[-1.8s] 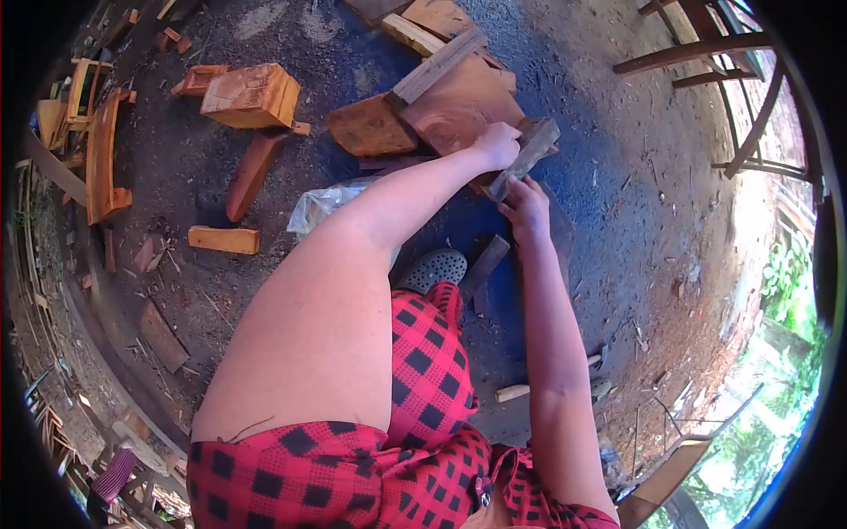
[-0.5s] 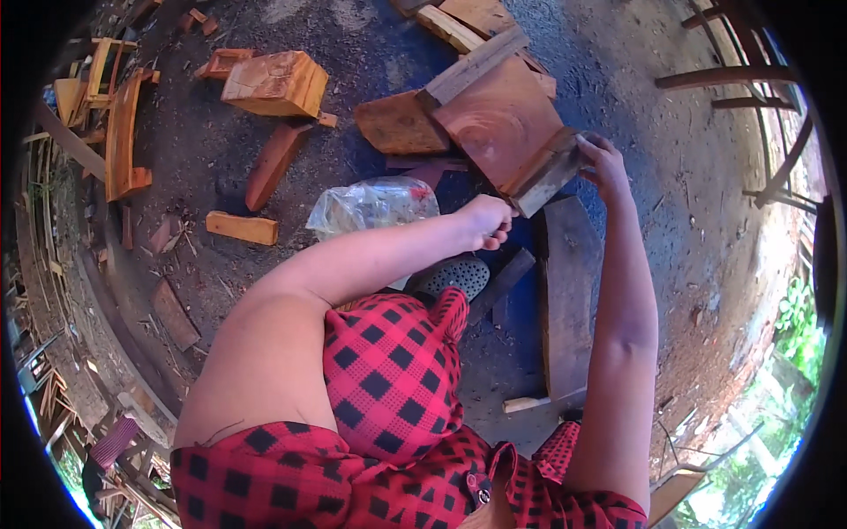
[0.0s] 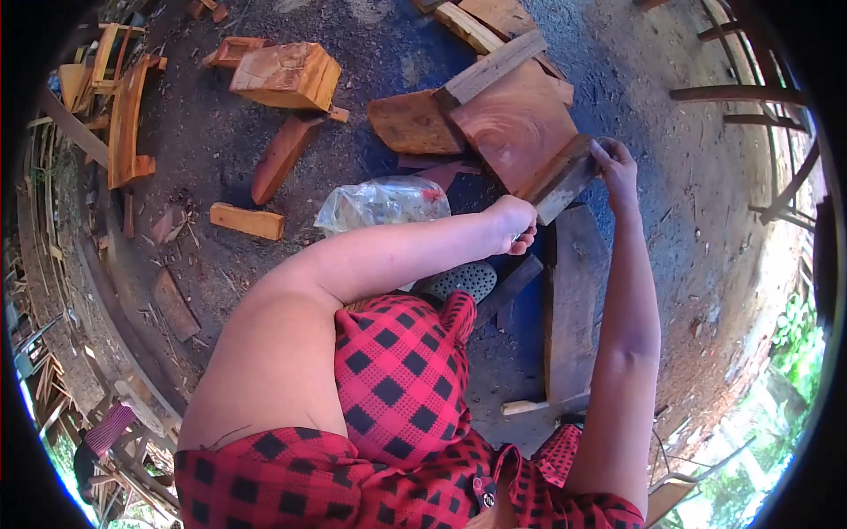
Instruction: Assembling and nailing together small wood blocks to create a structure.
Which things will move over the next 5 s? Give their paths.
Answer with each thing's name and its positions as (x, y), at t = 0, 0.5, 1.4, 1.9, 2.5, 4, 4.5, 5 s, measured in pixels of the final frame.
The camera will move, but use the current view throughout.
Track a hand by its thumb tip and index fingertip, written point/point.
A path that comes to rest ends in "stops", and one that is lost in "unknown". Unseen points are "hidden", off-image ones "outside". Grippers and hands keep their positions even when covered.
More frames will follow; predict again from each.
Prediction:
light grey wood block: (566, 185) (570, 184) (567, 186) (538, 106) (500, 70) stops
dark wood block: (510, 290) (510, 290) (510, 290) (510, 290) (510, 290) (504, 296) (574, 217) (565, 194)
bunch of nails: hidden hidden (526, 242) (487, 177) hidden (500, 240) hidden hidden
left hand: (535, 222)/(537, 223) (542, 217)/(542, 214) (541, 230)/(539, 226) (505, 163)/(506, 156) (481, 121)/(482, 117) (512, 219)/(519, 217) (511, 246)/(519, 247) (537, 229)/(530, 238)
right hand: (595, 143)/(597, 142) (595, 143)/(597, 142) (593, 141)/(600, 137) (580, 81)/(586, 75) (542, 40)/(546, 32) (514, 268)/(542, 256) (606, 172)/(614, 168) (590, 147)/(595, 149)

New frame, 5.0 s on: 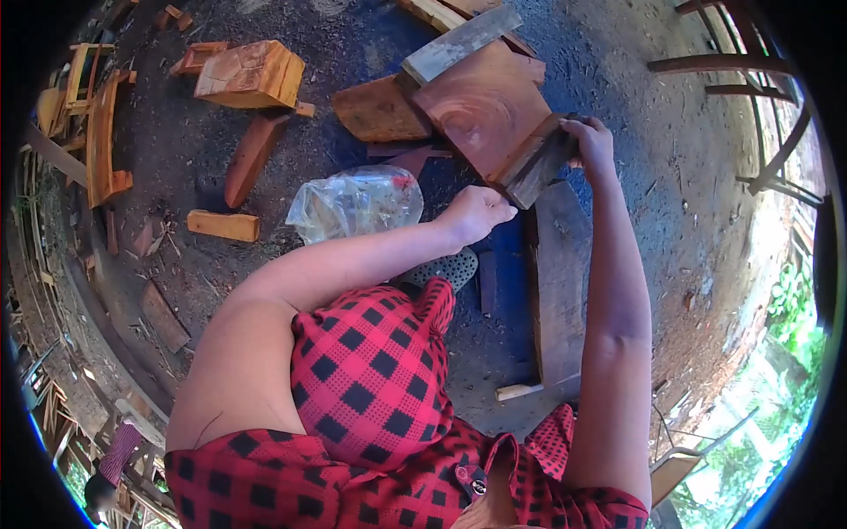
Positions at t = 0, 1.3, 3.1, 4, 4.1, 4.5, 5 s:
light grey wood block: (462, 44) (462, 44) (565, 328) (573, 354) (573, 354) (573, 354) (573, 344)
single nail: hidden hidden hidden hidden hidden (553, 406) (577, 360)
left hand: (514, 209)/(507, 218) (512, 192)/(500, 204) (561, 330)/(570, 308) (578, 412)/(564, 423) (567, 413)/(558, 420) (542, 375)/(545, 367) (559, 336)/(560, 330)
right hand: (565, 121)/(571, 123) (565, 116)/(576, 122) (534, 428)/(548, 419) (546, 426)/(558, 419) (546, 424)/(553, 419) (559, 409)/(559, 406) (579, 362)/(579, 360)

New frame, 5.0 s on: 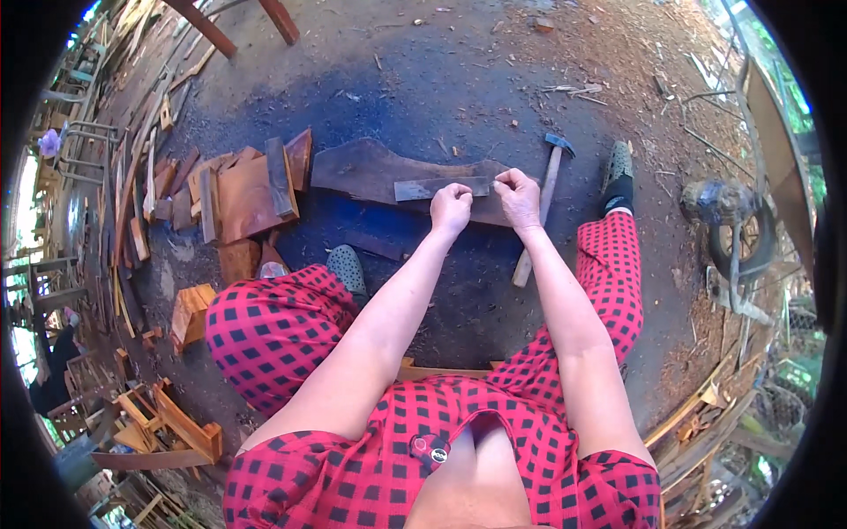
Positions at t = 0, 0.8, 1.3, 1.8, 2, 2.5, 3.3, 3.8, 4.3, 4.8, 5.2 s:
light grey wood block: (442, 188) (439, 187) (439, 187) (433, 186) (428, 191) (422, 192) (432, 189) (433, 189) (447, 207) (438, 217) (449, 215)
orange-brown wooden box structure: (193, 313) (193, 313) (193, 313) (193, 313) (193, 313) (193, 313) (193, 313) (193, 313) (197, 313) (211, 323) (210, 327)
left hand: (467, 196)/(466, 191) (468, 194)/(466, 186) (469, 195)/(467, 187) (486, 187)/(484, 186) (485, 186)/(483, 187) (460, 160)/(456, 153) (199, 289)/(203, 290) (177, 311)/(183, 337) (172, 315)/(184, 343) (195, 336)/(212, 343) (212, 344)/(232, 346)
right hand: (498, 182)/(498, 181) (490, 184)/(493, 183) (491, 184)/(492, 183) (490, 183)/(489, 180) (491, 183)/(491, 181) (494, 167)/(494, 163) (467, 200)/(461, 161) (475, 199)/(473, 178) (492, 217)/(494, 198) (484, 230)/(488, 213) (496, 231)/(500, 212)

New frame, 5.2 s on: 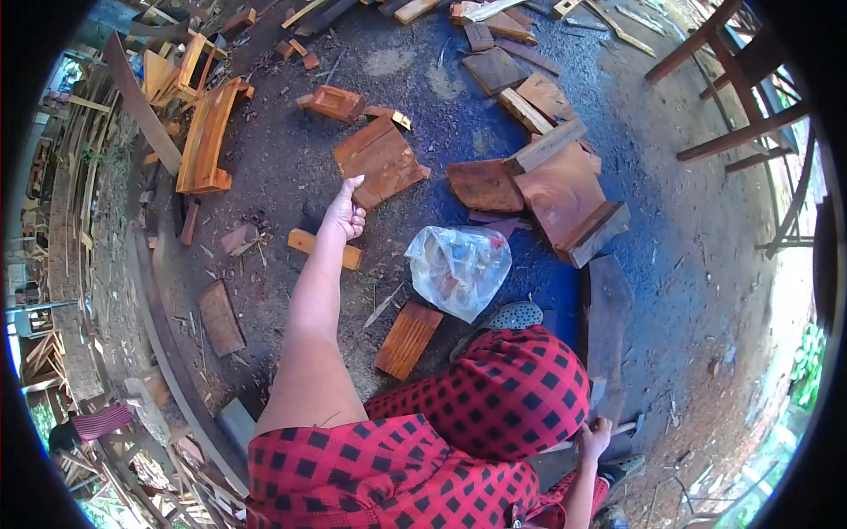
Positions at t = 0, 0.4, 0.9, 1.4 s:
light grey wood block: (596, 401) (596, 410) (595, 421) (614, 443)
orange-brown wooden box structure: (379, 161) (386, 163) (400, 175) (598, 262)
left hand: (359, 174)/(363, 196) (386, 181)/(387, 199) (386, 198)/(383, 210) (563, 278)/(550, 276)
right hand: (582, 425)/(594, 421) (585, 427)/(598, 423) (579, 438)/(593, 435) (602, 448)/(606, 448)

